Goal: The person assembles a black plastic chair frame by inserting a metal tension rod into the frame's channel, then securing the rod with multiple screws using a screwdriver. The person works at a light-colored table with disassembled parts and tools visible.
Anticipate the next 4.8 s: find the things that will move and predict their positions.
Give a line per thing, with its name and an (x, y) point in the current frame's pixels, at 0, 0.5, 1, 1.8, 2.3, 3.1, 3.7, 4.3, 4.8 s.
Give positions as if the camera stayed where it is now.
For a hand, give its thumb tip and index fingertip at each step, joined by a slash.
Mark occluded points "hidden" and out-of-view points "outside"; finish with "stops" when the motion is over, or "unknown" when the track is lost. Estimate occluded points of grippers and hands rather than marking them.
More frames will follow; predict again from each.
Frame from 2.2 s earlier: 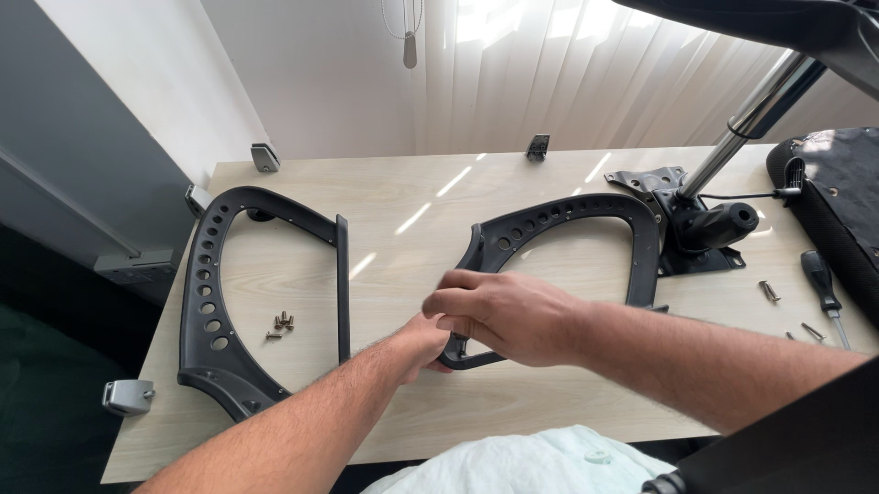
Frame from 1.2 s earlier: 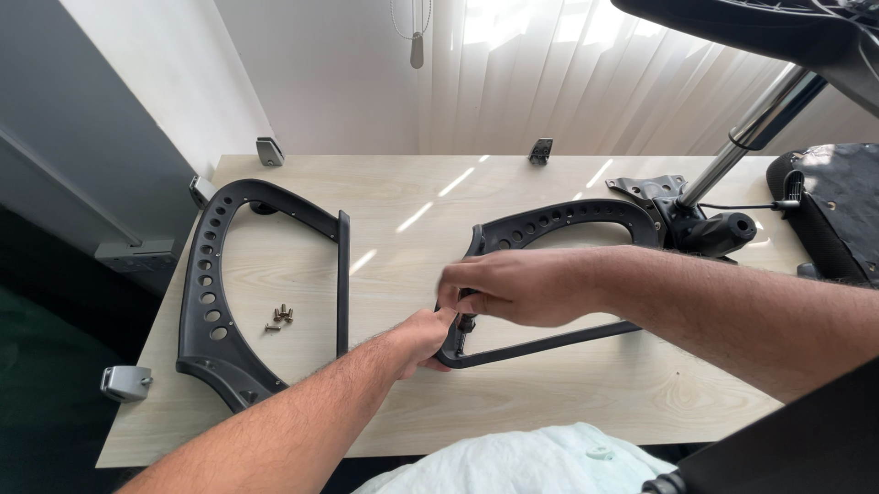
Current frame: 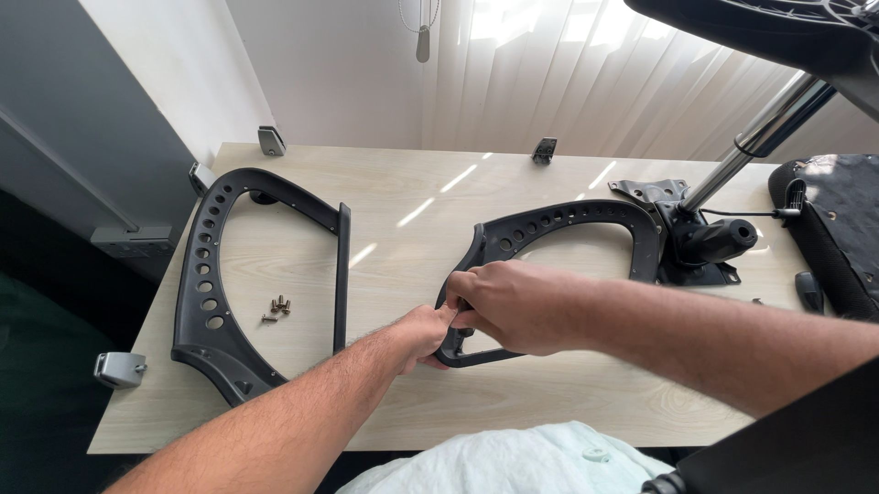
black-handled screwdriver: (466, 321) (476, 303) (477, 316) (555, 275) (539, 267) (527, 268) (525, 291) stops
left hand: (451, 300)/(461, 333) (454, 291)/(453, 329) (453, 290)/(453, 332) (468, 318)/(474, 325) (455, 269)/(477, 320) (458, 275)/(477, 316) stops
right hand: (454, 326)/(467, 311) (471, 305)/(451, 296) (460, 299)/(517, 307) (561, 234)/(589, 268) (537, 231)/(557, 250) (538, 252)/(536, 248) (529, 292)/(524, 272) stops

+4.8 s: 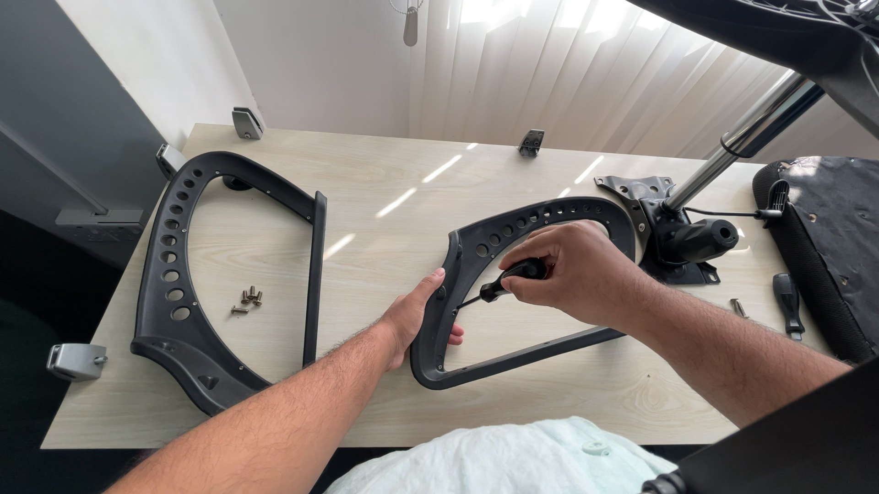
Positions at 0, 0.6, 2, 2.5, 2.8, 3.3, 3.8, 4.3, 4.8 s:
black-handled screwdriver: (501, 284) (514, 313) (520, 333) (521, 331) (518, 329) (527, 327) (541, 316) (541, 309) (570, 284)
small dark screw: hidden (454, 305) (456, 309) (454, 309) (453, 308) (459, 302) (466, 300) (463, 294) (470, 287)
left hand: (437, 271)/(454, 308) (437, 268)/(451, 308) (436, 268)/(454, 309) (437, 268)/(452, 307) (437, 268)/(453, 309) (437, 267)/(452, 308) (438, 274)/(426, 316) (472, 307)/(456, 296) (461, 290)/(459, 295)
right hand: (506, 289)/(497, 266) (540, 336)/(512, 315) (551, 367)/(531, 351) (553, 362)/(533, 344) (551, 361)/(530, 345) (553, 355)/(540, 335) (577, 325)/(570, 309) (583, 317)/(576, 303) (614, 269)/(607, 265)

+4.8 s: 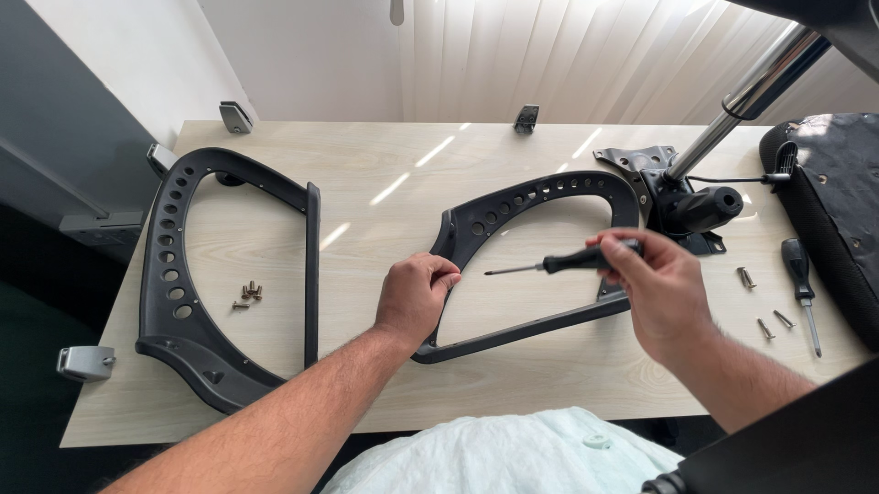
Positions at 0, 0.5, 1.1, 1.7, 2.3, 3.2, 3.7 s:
black-handled screwdriver: (566, 262) (509, 248) (492, 257) (497, 251) (467, 279) stops
left hand: (457, 274)/(456, 279) (469, 267)/(473, 269) (467, 274)/(478, 266) (433, 297)/(418, 286) (427, 308)/(442, 305) (432, 312)/(439, 313) (432, 313)/(437, 313)
right hand: (610, 244)/(603, 240) (478, 263)/(479, 259) (474, 271)/(480, 270) (473, 267)/(481, 270) (452, 298)/(458, 297) (453, 300)/(460, 298) (450, 298)/(466, 299)

